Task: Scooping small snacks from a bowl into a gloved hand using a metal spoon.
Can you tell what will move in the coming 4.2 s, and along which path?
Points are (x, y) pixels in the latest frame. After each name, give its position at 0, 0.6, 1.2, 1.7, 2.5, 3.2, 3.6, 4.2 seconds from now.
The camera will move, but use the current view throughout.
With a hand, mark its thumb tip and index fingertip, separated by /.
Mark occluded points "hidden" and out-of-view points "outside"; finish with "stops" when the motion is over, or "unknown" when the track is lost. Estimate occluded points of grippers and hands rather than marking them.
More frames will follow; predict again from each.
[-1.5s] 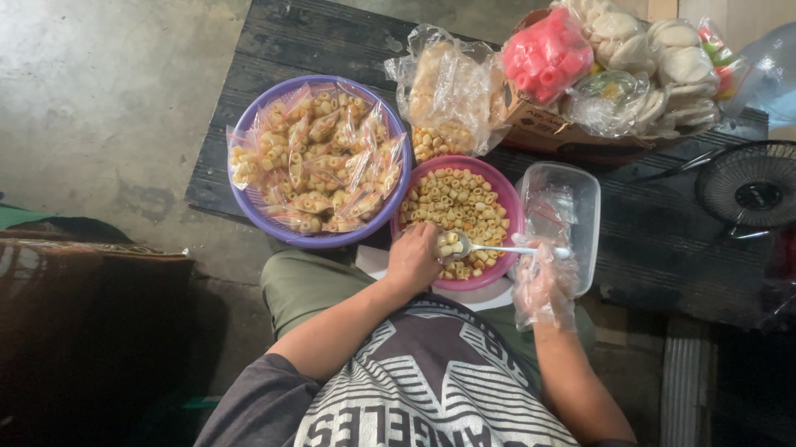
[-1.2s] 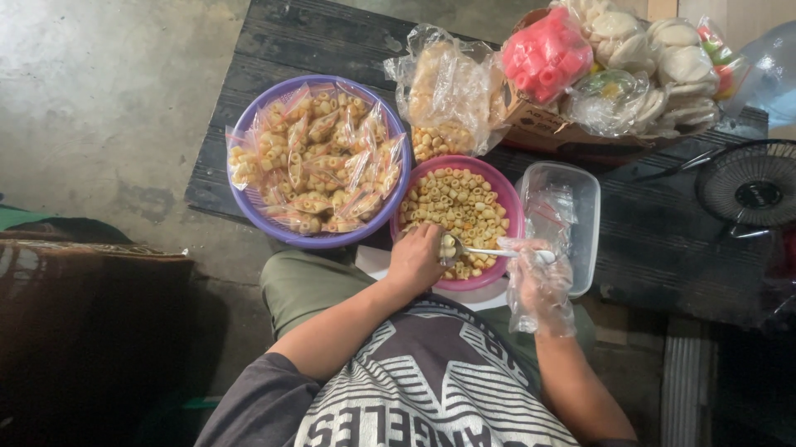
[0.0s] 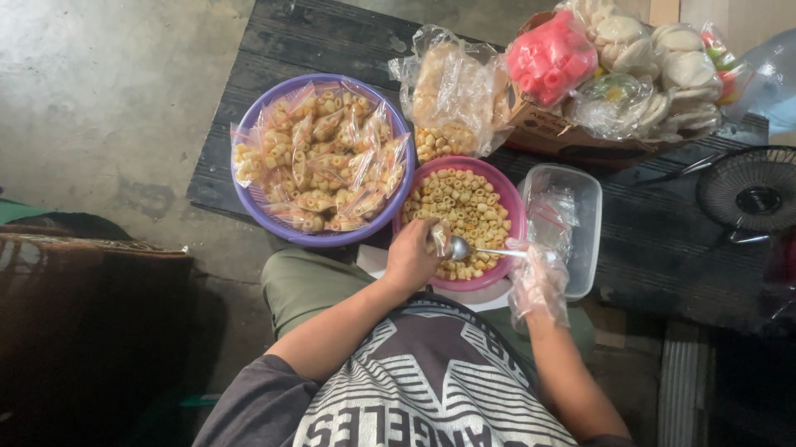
metal spoon: (493, 251) (508, 249) (498, 250) (508, 246) (497, 248) (484, 260) (515, 240) (491, 256)
right hand: (533, 250)/(522, 247) (547, 243)/(538, 243) (539, 246)/(525, 244) (552, 252)/(542, 246) (530, 253)/(534, 250) (504, 253)/(501, 252) (535, 247)/(532, 249) (523, 253)/(516, 250)

